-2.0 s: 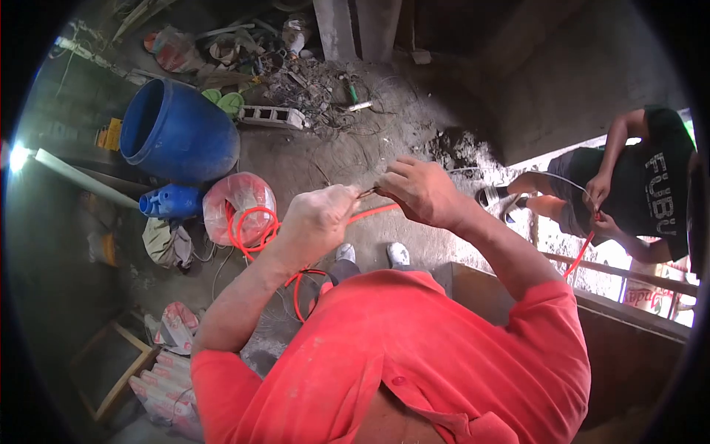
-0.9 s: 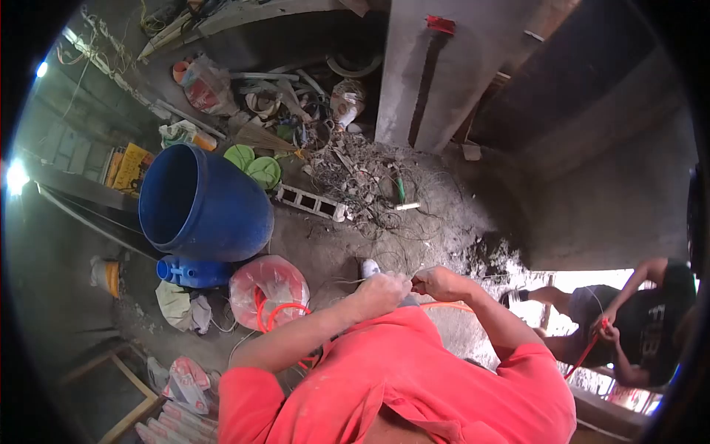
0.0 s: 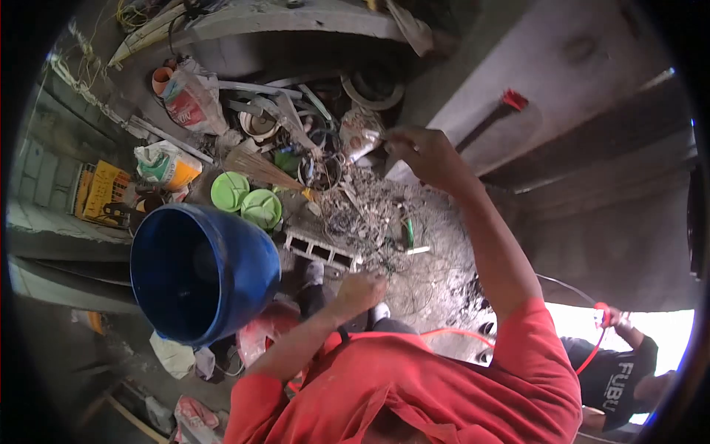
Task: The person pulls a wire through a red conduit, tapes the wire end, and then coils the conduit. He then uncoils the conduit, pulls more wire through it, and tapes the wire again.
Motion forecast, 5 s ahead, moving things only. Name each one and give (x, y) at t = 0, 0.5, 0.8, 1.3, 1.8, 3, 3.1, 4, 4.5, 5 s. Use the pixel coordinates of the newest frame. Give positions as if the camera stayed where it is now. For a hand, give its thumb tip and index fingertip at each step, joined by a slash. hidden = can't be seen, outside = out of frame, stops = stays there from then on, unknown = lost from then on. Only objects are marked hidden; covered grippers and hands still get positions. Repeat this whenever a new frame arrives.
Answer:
thin metal pull wire: (546, 279) (521, 226) (500, 192) (461, 138) (547, 199) (572, 279) (571, 281) (567, 295) (563, 295) (556, 292)
roll of black electrical tape: hidden (285, 2) (288, 2) (356, 153) (478, 311) (492, 357) (492, 358) (481, 362) (482, 366) (476, 360)
left hand: (384, 285)/(380, 281) (310, 262)/(308, 261) (300, 249)/(297, 252) (323, 184)/(321, 190) (471, 290)/(463, 287) (489, 352)/(482, 358) (487, 355)/(480, 361) (475, 363)/(473, 355) (476, 359)/(474, 352) (471, 358)/(470, 352)
right hand: (399, 145)/(396, 132) (294, 14)/(298, 1) (290, 5)/(294, 0) (367, 151)/(359, 160) (479, 322)/(471, 311) (501, 358)/(495, 343) (502, 356)/(495, 344) (477, 367)/(484, 348) (479, 371)/(485, 352) (472, 367)/(480, 360)

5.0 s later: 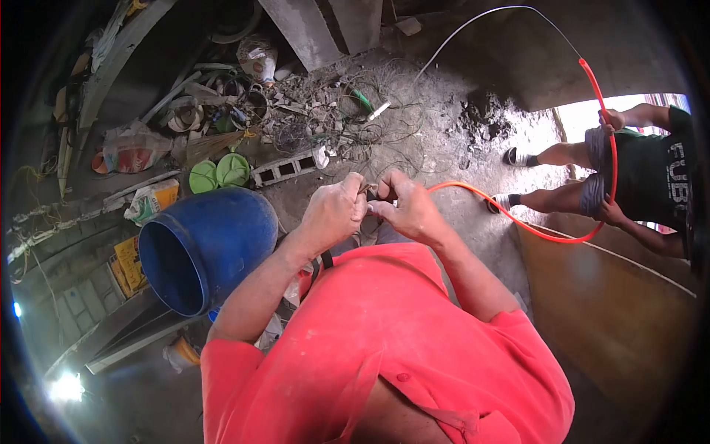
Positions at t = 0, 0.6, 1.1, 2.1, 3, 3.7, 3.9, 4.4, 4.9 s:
thin metal pull wire: (446, 41) (426, 30) (399, 72) (458, 94) (467, 114) (457, 114) (455, 114) (458, 103) (462, 104)
roll of black electrical tape: (374, 193) (377, 198) (334, 206) (418, 240) (415, 244) (408, 264) (413, 254) (411, 262) (401, 252)
left hand: (362, 192)/(357, 185) (346, 186)/(340, 164) (320, 220)/(316, 195) (407, 245)/(405, 244) (404, 261)/(402, 255) (400, 266)/(398, 259) (396, 268)/(394, 259) (399, 254)/(392, 249) (405, 259)/(401, 256)
right hand: (376, 204)/(386, 191) (368, 182)/(366, 172) (327, 191)/(328, 196) (415, 234)/(408, 232) (421, 244)/(410, 222) (416, 265)/(403, 227) (423, 259)/(410, 220) (422, 261)/(409, 221) (415, 249)/(403, 213)

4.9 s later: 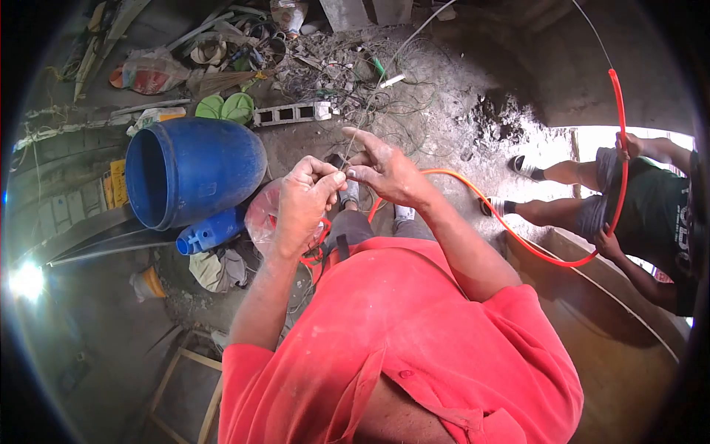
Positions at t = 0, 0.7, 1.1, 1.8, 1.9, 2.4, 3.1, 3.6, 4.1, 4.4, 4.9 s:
thin metal pull wire: (427, 22) (416, 19) (449, 31) (417, 27) (427, 24) (446, 29) (423, 30) (440, 33) (445, 32) (455, 25) (434, 18)
roll of black electrical tape: (336, 163) (344, 174) (336, 129) (358, 178) (314, 171) (339, 195) (338, 194) (347, 200) (333, 172) (351, 191) (356, 184)
left hand: (338, 172)/(336, 169) (327, 172)/(330, 164) (345, 192)/(341, 191) (320, 187)/(320, 177) (320, 187)/(321, 175) (319, 200)/(326, 190) (316, 186)/(314, 180) (331, 198)/(330, 192) (322, 190)/(328, 197) (329, 182)/(333, 192) (340, 174)/(341, 172)
right hand: (355, 168)/(351, 128) (357, 179)/(346, 138) (320, 148)/(325, 129) (352, 173)/(353, 156) (351, 181)/(343, 149) (339, 200)/(327, 185) (338, 192)/(337, 191) (325, 159)/(342, 197) (349, 214)/(343, 153) (346, 207)/(337, 173) (358, 184)/(357, 182)

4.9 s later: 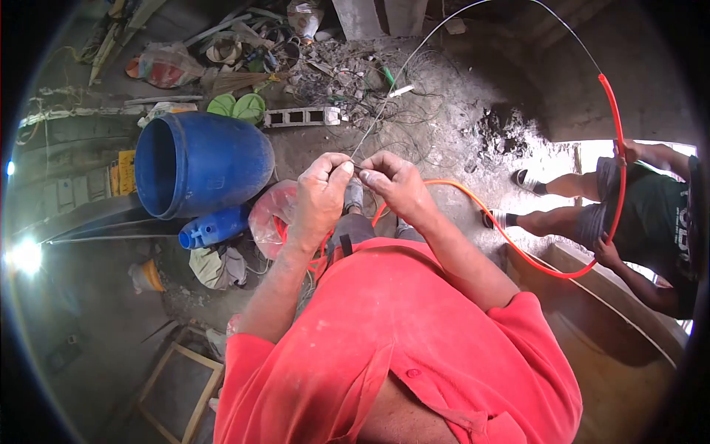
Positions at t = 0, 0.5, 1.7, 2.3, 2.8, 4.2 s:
thin metal pull wire: (442, 24) (447, 27) (435, 18) (447, 26) (441, 29) (428, 17)
roll of black electrical tape: (365, 173) (371, 175) (359, 160) (379, 181) (347, 179) (389, 155)
left hand: (351, 161)/(351, 160) (349, 163)/(353, 151) (348, 140)/(347, 141) (355, 163)/(355, 146) (361, 175)/(337, 141) (376, 134)/(376, 134)
right hand: (366, 173)/(365, 172) (362, 177)/(370, 161) (359, 156)/(360, 155) (367, 189)/(375, 157) (336, 134)/(349, 126) (387, 154)/(382, 149)

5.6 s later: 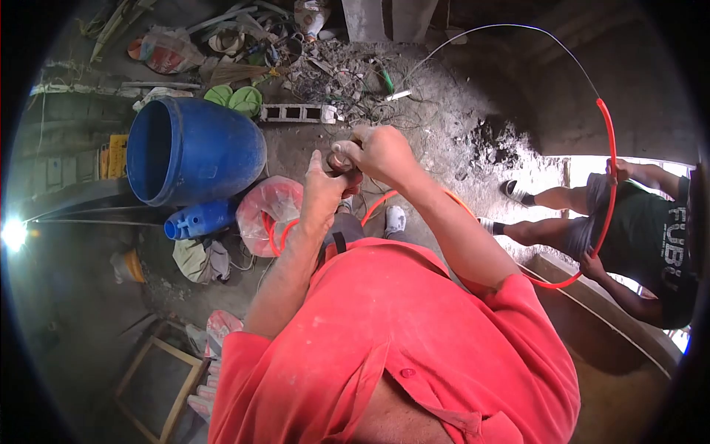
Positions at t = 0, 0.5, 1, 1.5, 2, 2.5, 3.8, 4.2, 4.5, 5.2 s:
thin metal pull wire: (457, 37) (456, 46) (459, 32) (419, 31) outside (480, 21) (538, 41) (551, 67) (543, 61) outside
roll of black electrical tape: (339, 162) (345, 163) (382, 154) (342, 221) (412, 137) (386, 132) (426, 125) (432, 114) (430, 122) (365, 48)
left hand: (360, 169)/(326, 148) (343, 161)/(341, 146) (375, 141)/(371, 142) (306, 98)/(312, 104) (343, 91)/(360, 97) (354, 140)/(365, 146) (379, 146)/(373, 142) (398, 134)/(396, 127) (395, 130)/(389, 126) (346, 30)/(350, 29)
right hand: (340, 145)/(356, 144) (374, 123)/(363, 130) (369, 156)/(371, 144) (343, 220)/(347, 218) (409, 104)/(403, 115) (385, 86)/(373, 107) (425, 87)/(413, 107) (433, 78)/(421, 87) (433, 86)/(419, 102) (375, 16)/(363, 26)

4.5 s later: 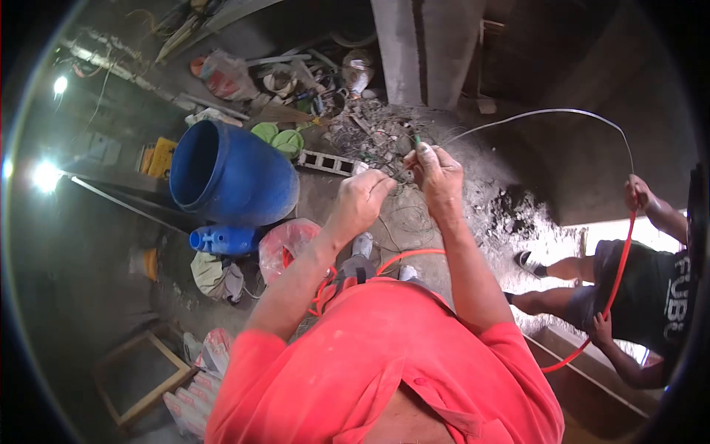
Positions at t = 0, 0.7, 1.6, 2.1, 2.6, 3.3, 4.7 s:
thin metal pull wire: (516, 117) (446, 67) (517, 52) (515, 67) (500, 82) (511, 97) (400, 77)
roll of black electrical tape: (418, 173) (382, 111) (432, 119) (426, 147) (405, 154) (416, 144) hidden
left hand: (387, 176)/(384, 174) (371, 94)/(375, 93) (417, 114)/(424, 111) (411, 115)/(410, 122) (393, 125)/(399, 109) (401, 141)/(408, 122) outside
right hand: (422, 144)/(412, 156) (391, 84)/(385, 91) (418, 136)/(463, 92) (411, 147)/(427, 129) (435, 130)/(413, 137) (432, 127)/(420, 132) (420, 72)/(412, 79)

